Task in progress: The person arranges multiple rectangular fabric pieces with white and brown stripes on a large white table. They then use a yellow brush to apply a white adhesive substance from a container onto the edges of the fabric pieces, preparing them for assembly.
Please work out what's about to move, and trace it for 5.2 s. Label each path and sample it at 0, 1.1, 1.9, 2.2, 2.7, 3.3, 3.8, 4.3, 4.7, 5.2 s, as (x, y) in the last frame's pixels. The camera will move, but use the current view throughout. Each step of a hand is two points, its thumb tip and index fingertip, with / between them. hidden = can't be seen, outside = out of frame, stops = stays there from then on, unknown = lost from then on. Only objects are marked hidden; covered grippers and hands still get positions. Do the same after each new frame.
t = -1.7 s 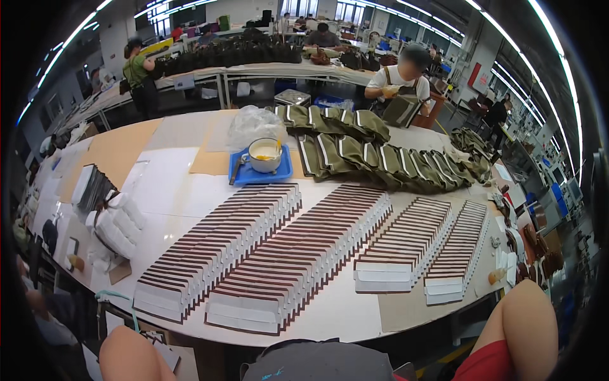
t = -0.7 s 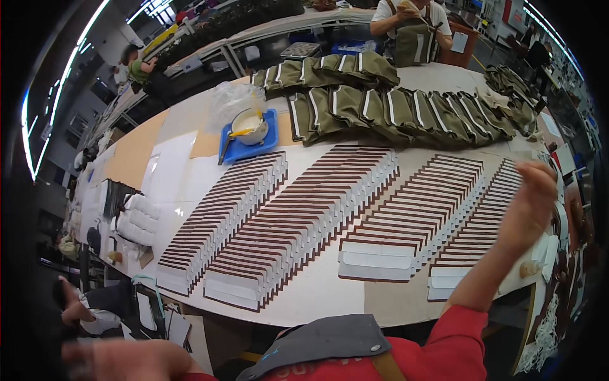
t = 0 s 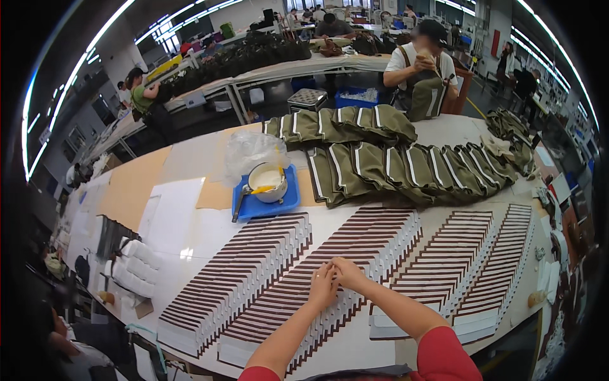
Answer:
yellow-handled glue brush: (262, 190) (271, 187) (279, 187) (273, 186) (281, 187) (277, 201) (278, 189) (296, 197) (272, 192) (283, 185)
right hand: (334, 268)/(330, 264) (285, 179)/(285, 183) (294, 187)/(292, 184) (286, 181)/(285, 184) (290, 190)/(291, 187) (290, 212)/(286, 204) (283, 190)/(282, 191) (299, 202)/(300, 198) (282, 204)/(279, 194) (291, 193)/(290, 186)

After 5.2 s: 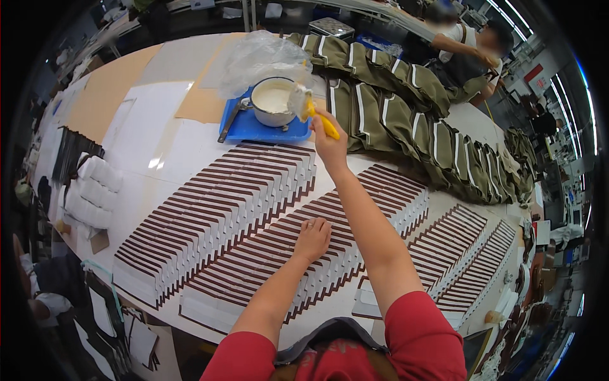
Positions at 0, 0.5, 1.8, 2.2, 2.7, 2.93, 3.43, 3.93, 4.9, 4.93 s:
yellow-handled glue brush: (312, 111) (305, 135) (306, 136) (398, 169) (448, 211) (403, 186) (415, 170) (415, 171) (392, 168) (396, 168)
left hand: (330, 231)/(328, 226) (326, 231)/(328, 224) (326, 229)/(324, 223) (319, 215)/(317, 214) (338, 239)/(342, 229) (360, 241)/(363, 225) (369, 238)/(366, 223) (375, 234)/(375, 219) stops
right hand: (312, 122)/(313, 113) (308, 140)/(309, 131) (310, 139)/(309, 137) (415, 171)/(408, 181) (449, 208)/(449, 208) (407, 185)/(404, 182) (413, 172)/(416, 170) (412, 177)/(414, 171) (392, 175)/(391, 169) (395, 173)/(395, 167)

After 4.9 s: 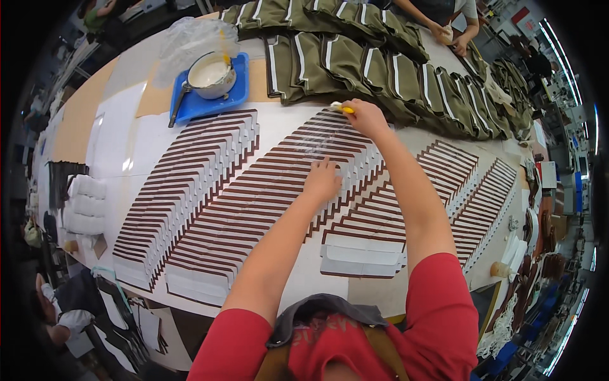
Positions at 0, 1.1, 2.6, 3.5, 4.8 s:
yellow-handled glue brush: (342, 109) (262, 159) (327, 149) (357, 130) (379, 126)
left hand: (337, 179)/(332, 163) (311, 199)/(309, 186) (286, 199)/(288, 188) (304, 190)/(305, 175) (304, 190)/(311, 171)
right hand: (342, 114)/(340, 108) (272, 163)/(267, 159) (326, 151)/(332, 150) (359, 136)/(360, 133) (382, 135)/(376, 124)

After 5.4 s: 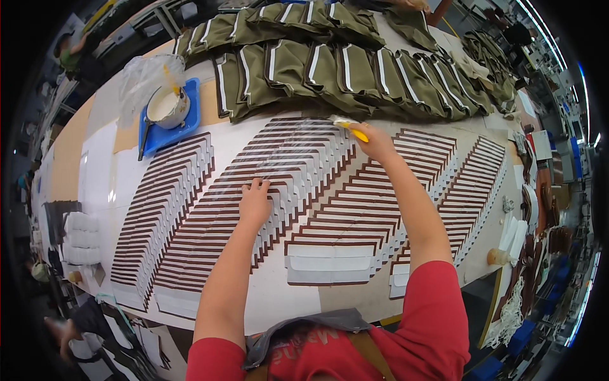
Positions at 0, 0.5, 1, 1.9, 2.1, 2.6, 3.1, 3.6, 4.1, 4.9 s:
yellow-handled glue brush: (351, 130) (357, 134) (275, 179) (253, 202) (271, 182) (280, 161) (234, 186) (208, 187) (252, 138) (174, 238)
left hand: (265, 203)/(268, 184) (264, 203)/(266, 183) (258, 215)/(258, 201) (237, 234)/(236, 223) (238, 237)/(237, 225) (240, 236)/(238, 223) (241, 236)/(238, 222) (240, 235)/(237, 219) (241, 235)/(237, 219) (225, 256)/(223, 244)
right hand: (352, 138)/(348, 129) (360, 141)/(356, 130) (285, 177)/(285, 171) (264, 197)/(268, 192) (273, 184)/(280, 183) (273, 161)/(281, 163) (236, 185)/(245, 185) (212, 193)/(212, 188) (246, 139)/(254, 135) (174, 243)/(178, 238)

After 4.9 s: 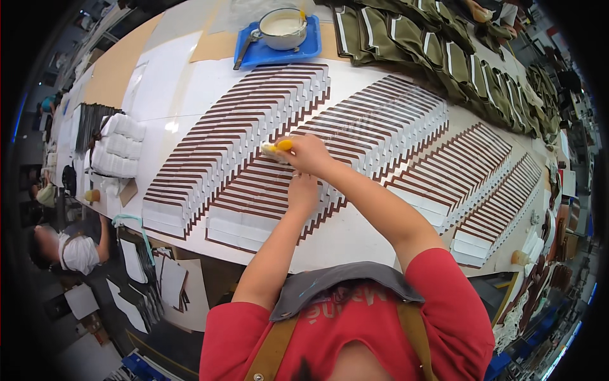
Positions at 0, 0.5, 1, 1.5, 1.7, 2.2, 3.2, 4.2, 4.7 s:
yellow-handled glue brush: (277, 148) (278, 140) (365, 126) (383, 129) (357, 146) (383, 105) (447, 110) (325, 150) (305, 148)
left hand: (311, 185)/(312, 173) (310, 187)/(312, 173) (310, 184)/(313, 171) (308, 186)/(311, 170) (307, 185)/(310, 172) (361, 138)/(361, 128) (340, 153)/(339, 141) (274, 210)/(271, 199) (277, 201)/(274, 189)
right hand: (277, 153)/(281, 150) (282, 146)/(283, 143) (364, 126)/(368, 126) (379, 132)/(383, 134) (359, 149)/(361, 149) (386, 113)/(384, 105) (450, 111)/(452, 114) (325, 151)/(326, 147) (302, 150)/(308, 148)

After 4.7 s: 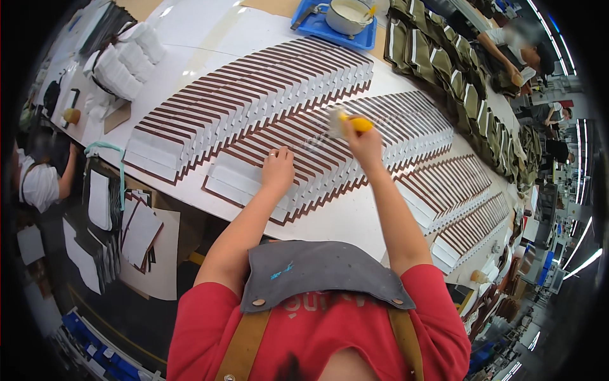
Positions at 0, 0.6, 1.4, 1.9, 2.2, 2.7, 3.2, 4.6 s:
yellow-handled glue brush: (347, 122) (303, 116) (337, 94) (301, 113) (247, 138) (225, 147) (255, 131) (287, 110)
left hand: (289, 167)/(290, 153) (291, 167)/(292, 151) (281, 165)/(278, 151) (267, 184)/(265, 168) (267, 182)/(264, 167) (269, 181)/(265, 166) (267, 184)/(260, 174) (264, 184)/(259, 180)
right hand: (346, 123)/(348, 123) (311, 121)/(308, 115) (335, 96)/(336, 92) (298, 116)/(302, 114) (256, 142)/(248, 136) (231, 151)/(226, 146) (256, 135)/(261, 134) (289, 120)/(291, 113)

